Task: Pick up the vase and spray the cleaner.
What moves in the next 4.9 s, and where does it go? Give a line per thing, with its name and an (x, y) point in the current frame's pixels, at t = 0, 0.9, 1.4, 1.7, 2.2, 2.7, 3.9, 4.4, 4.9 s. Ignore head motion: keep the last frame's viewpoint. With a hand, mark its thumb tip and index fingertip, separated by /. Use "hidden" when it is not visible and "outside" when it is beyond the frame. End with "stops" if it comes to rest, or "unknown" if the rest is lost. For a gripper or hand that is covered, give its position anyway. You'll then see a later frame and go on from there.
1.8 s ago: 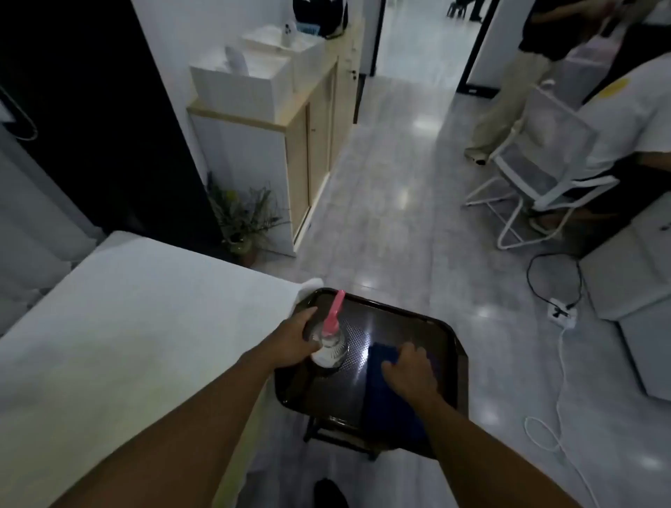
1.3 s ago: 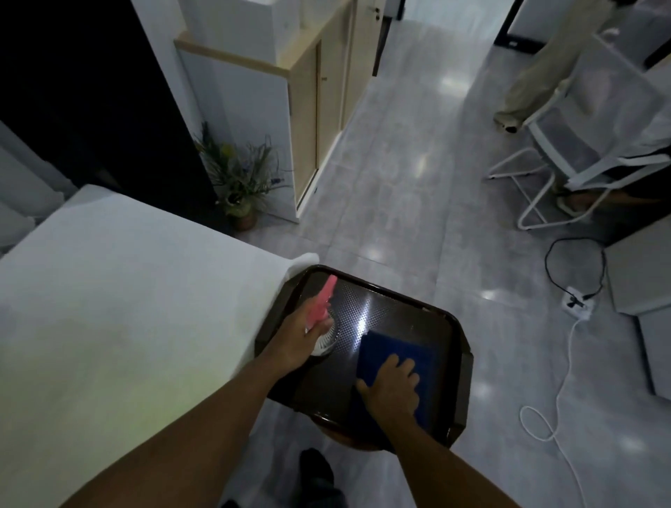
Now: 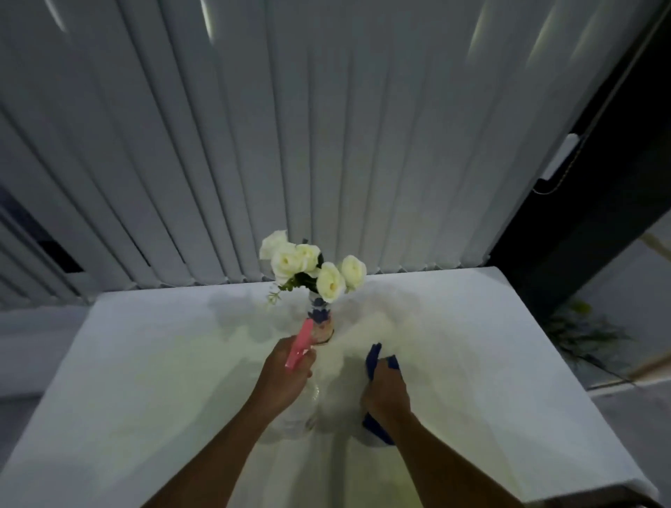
clear spray bottle with pink trigger: (297, 382) (234, 389) (241, 307) (239, 306) (230, 305) (208, 277) (257, 322) (237, 324) (231, 341)
dark blue cloth: (380, 396) (317, 350) stops
painted vase with white roses: (319, 304) (295, 292) (310, 176) (313, 149) (321, 154) (320, 152) (283, 162) (305, 260) (299, 292)
left hand: (311, 350)/(314, 338) (259, 349)/(261, 356) (250, 257)/(263, 270) (257, 244)/(267, 268) (250, 245)/(263, 248) (230, 215)/(247, 226) (277, 258)/(279, 275) (255, 294)/(250, 280) (238, 323)/(230, 314)
right hand: (373, 383)/(377, 362) (296, 286)/(310, 278) (297, 147)/(318, 155) (297, 123)/(319, 132) (313, 140)/(323, 132) (315, 133)/(321, 125) (261, 140)/(291, 137) (297, 254)/(315, 235) (291, 286)/(311, 276)

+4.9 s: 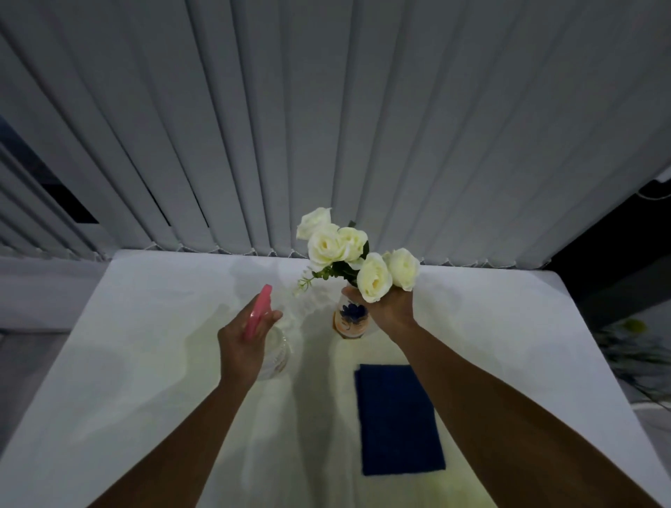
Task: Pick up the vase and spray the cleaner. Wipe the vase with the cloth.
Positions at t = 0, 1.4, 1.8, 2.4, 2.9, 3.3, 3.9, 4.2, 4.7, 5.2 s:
clear spray bottle with pink trigger: (264, 337) (274, 347) stops
dark blue cloth: (398, 419) (409, 402) (517, 188) (521, 212) (592, 108) hidden outside hidden hidden outside
painted vase with white roses: (353, 299) (355, 292) (388, 221) (389, 133) (411, 113) (426, 134) (425, 126) (438, 133) (448, 136) (449, 141)
left hand: (272, 317)/(263, 303) (369, 291)/(358, 273) (401, 194)/(385, 195) (415, 66)/(386, 100) (451, 54)/(414, 89) (460, 81)/(450, 83) (454, 75)/(444, 78) (464, 84)/(457, 81) (479, 95)/(469, 95) (509, 91)/(446, 120)
right hand: (341, 286)/(364, 275) (408, 390)/(407, 378) (468, 205)/(458, 206) (405, 271)/(387, 233) (384, 227)/(375, 198) (459, 138)/(439, 164) (384, 247)/(386, 197) (417, 240)/(424, 192) (413, 204)/(444, 164) (412, 202)/(436, 179)

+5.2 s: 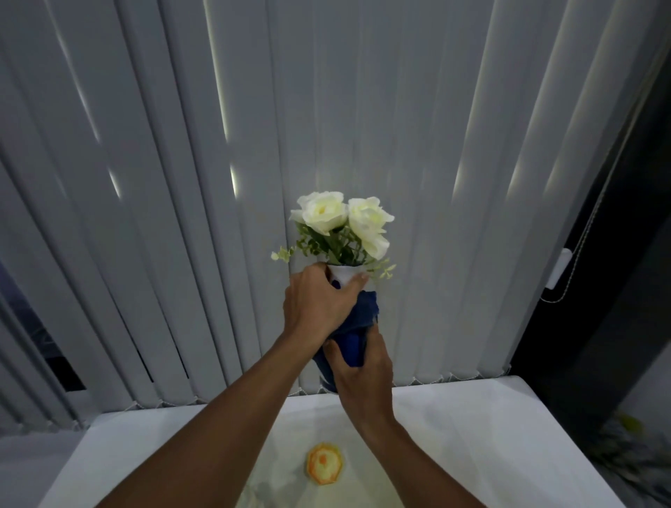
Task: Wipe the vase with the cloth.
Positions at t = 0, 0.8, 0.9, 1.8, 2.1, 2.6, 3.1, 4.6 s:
dark blue cloth: (351, 330) (360, 383) (348, 403) (355, 370) (344, 325) (345, 407) (347, 335) (347, 335)
painted vase with white roses: (345, 299) (331, 304) (333, 299) (332, 306) (340, 312) (339, 307) (344, 306) (343, 295)
left hand: (368, 270)/(341, 286) (350, 267)/(337, 274) (344, 264)/(340, 262) (351, 272)/(342, 272) (355, 283)/(351, 280) (349, 266)/(348, 268) (361, 279)/(360, 279) (362, 265)/(356, 270)
right hand: (329, 342)/(347, 322) (358, 335)/(347, 358) (357, 352)/(336, 367) (333, 375)/(334, 352) (362, 302)/(339, 307) (356, 337)/(325, 342) (340, 314)/(340, 290) (335, 345)/(350, 307)

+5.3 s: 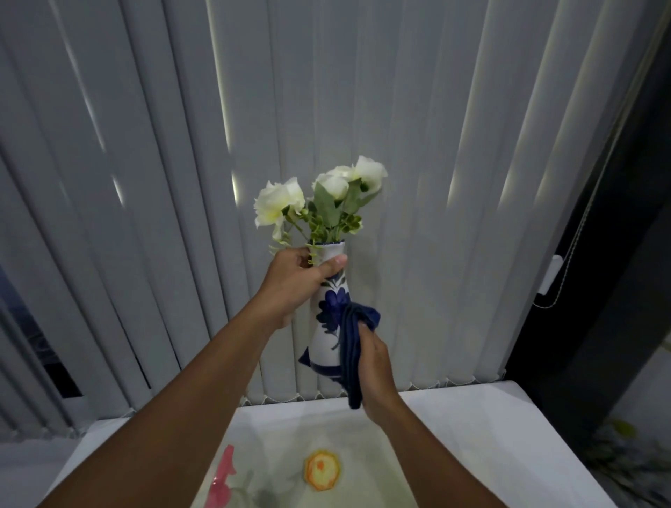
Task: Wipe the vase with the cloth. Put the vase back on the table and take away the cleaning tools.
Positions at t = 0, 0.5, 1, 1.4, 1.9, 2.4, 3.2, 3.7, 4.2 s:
dark blue cloth: (353, 348) (330, 386) (345, 351) (346, 351) (348, 339) (352, 393) (393, 477) (398, 507) outside
painted vase with white roses: (330, 291) (325, 298) (331, 302) (338, 302) (332, 309) (340, 337) (327, 415) (323, 434) (319, 445)
left hand: (344, 258)/(341, 257) (341, 269)/(337, 264) (339, 276)/(341, 272) (350, 281)/(338, 294) (350, 287)/(333, 295) (360, 316)/(344, 316) (340, 401)/(327, 393) (333, 429)/(321, 420) (295, 433)/(296, 435)
right hand: (356, 323)/(337, 327) (348, 357)/(333, 369) (337, 338)/(333, 331) (322, 351)/(350, 328) (350, 330)/(340, 325) (337, 400)/(348, 366) (393, 474)/(402, 492) (398, 497)/outside (379, 499)/outside

